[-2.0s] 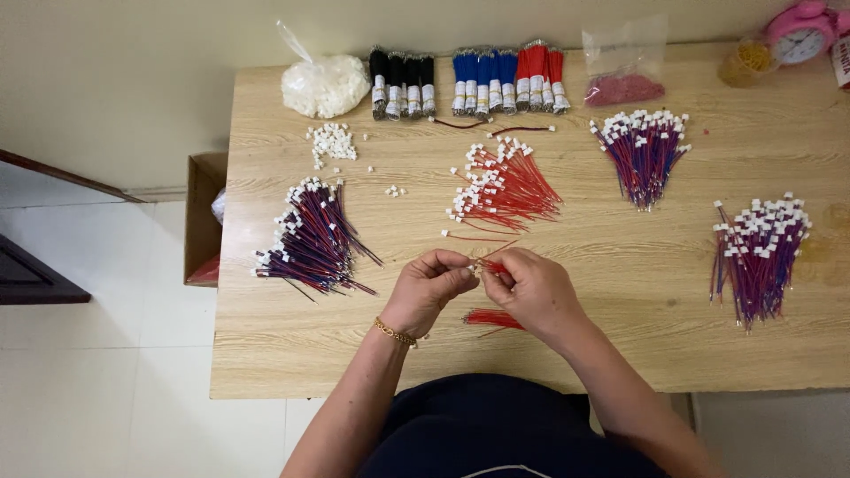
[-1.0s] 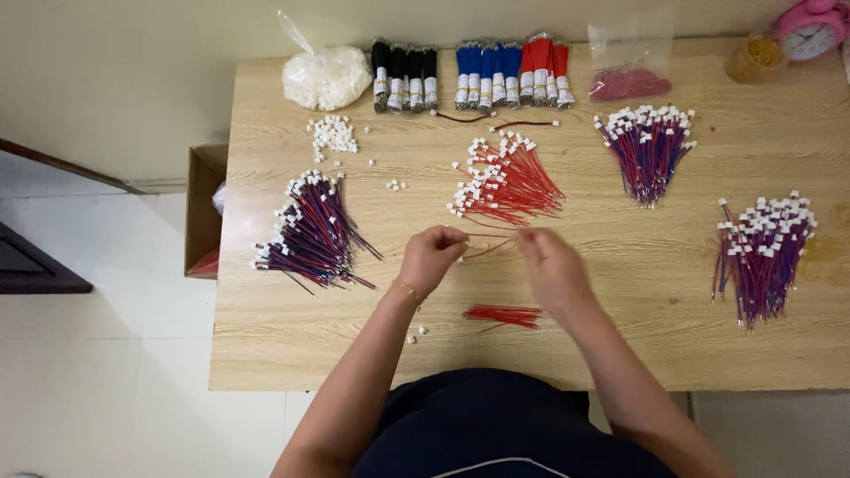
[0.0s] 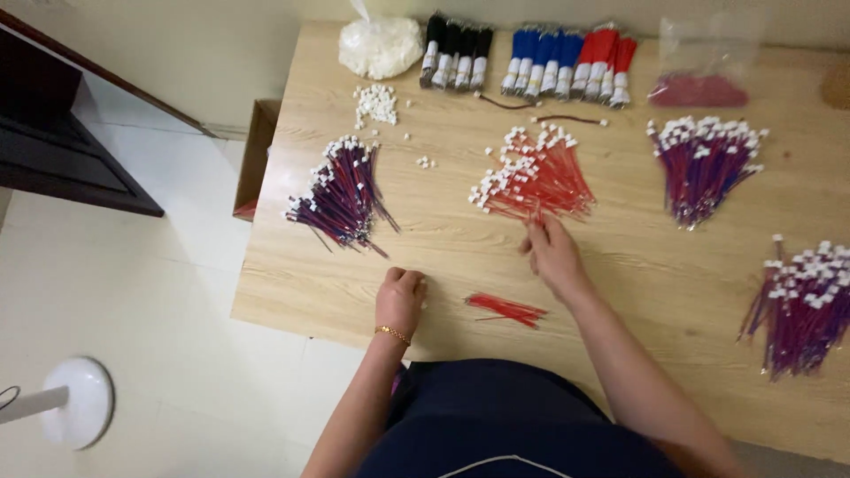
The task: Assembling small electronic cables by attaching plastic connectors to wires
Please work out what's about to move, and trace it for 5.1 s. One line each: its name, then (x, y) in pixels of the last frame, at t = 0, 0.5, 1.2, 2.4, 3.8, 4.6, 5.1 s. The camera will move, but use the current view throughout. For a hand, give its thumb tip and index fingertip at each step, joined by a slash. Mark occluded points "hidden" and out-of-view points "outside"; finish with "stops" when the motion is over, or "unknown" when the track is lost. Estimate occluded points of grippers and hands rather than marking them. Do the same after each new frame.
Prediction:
bunch of red wires: (537, 220) (517, 248) (518, 246) (495, 244) (493, 253) (512, 242) (507, 241)
small white plastic connector: (421, 280) (483, 257) (489, 251) (481, 244) (464, 226) stops
small white plastic connector: hidden hidden hidden hidden (452, 265) (484, 251) (467, 248)
left hand: (422, 284)/(421, 278) (487, 263)/(486, 247) (478, 256)/(486, 246) (474, 247)/(482, 235) (457, 273)/(449, 264) (480, 257)/(484, 251) (472, 253)/(474, 241)
right hand: (534, 222)/(524, 226) (510, 254)/(506, 256) (499, 256)/(500, 252) (480, 248)/(486, 246) (482, 263)/(481, 260) (499, 248)/(497, 247) (493, 243)/(490, 248)

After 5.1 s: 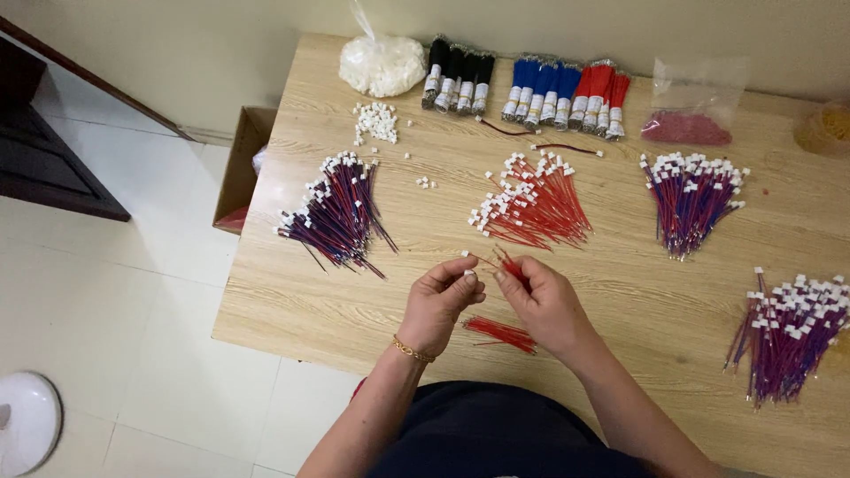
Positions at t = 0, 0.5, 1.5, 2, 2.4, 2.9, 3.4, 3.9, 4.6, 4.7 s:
bunch of red wires: (513, 270) (510, 273) (505, 278) (508, 276) (571, 233) (498, 280) (506, 274) (510, 273) (510, 281) (510, 280)
small white plastic connector: (469, 274) (480, 277) (479, 278) (488, 280) (478, 268) stops
small white plastic connector: hidden hidden hidden hidden (419, 329) (444, 303) (475, 270) stops
left hand: (474, 278)/(474, 265) (473, 279)/(480, 265) (471, 281)/(478, 270) (483, 282)/(488, 275) (447, 264)/(454, 247) (427, 330)/(424, 322) (472, 279)/(471, 267) (474, 278)/(477, 266) stops
right hand: (499, 271)/(494, 276) (495, 281)/(497, 282) (492, 282)/(499, 280) (496, 280)/(500, 276) (563, 234)/(554, 241) (489, 287)/(487, 279) (492, 281)/(493, 281) (495, 275)/(495, 273) (495, 284)/(499, 281) (496, 284)/(500, 282)

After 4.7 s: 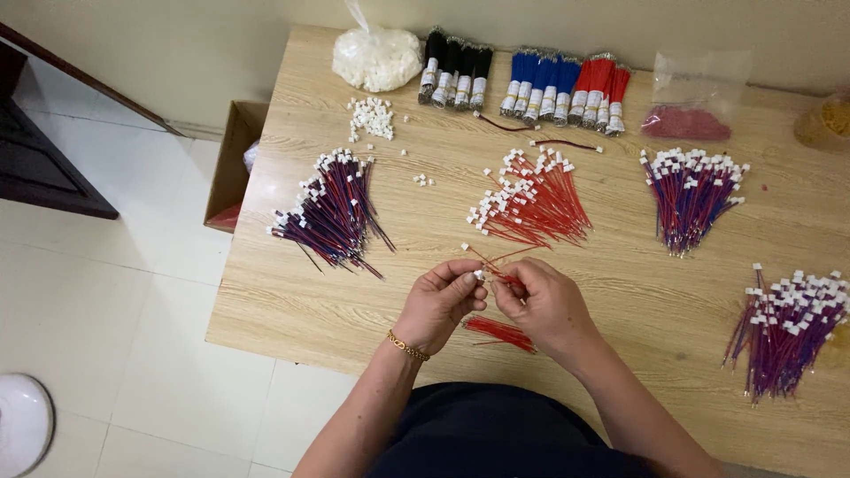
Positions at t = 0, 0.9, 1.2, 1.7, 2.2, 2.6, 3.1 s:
bunch of red wires: (510, 281) (547, 247) (588, 233) (507, 267) (510, 280) stops
small white plastic connector: hidden hidden (415, 354) (446, 317) (484, 274) (484, 274) (478, 269)
left hand: (473, 277)/(481, 267) (482, 260)/(485, 254) (447, 280)/(441, 258) (421, 336)/(421, 333) (480, 277)/(481, 271) (479, 278)/(484, 273) (470, 271)/(473, 261)
right hand: (496, 285)/(500, 283) (538, 253)/(531, 255) (584, 238)/(576, 241) (502, 277)/(497, 275) (501, 290)/(499, 281) (497, 281)/(495, 279) (502, 281)/(502, 280)

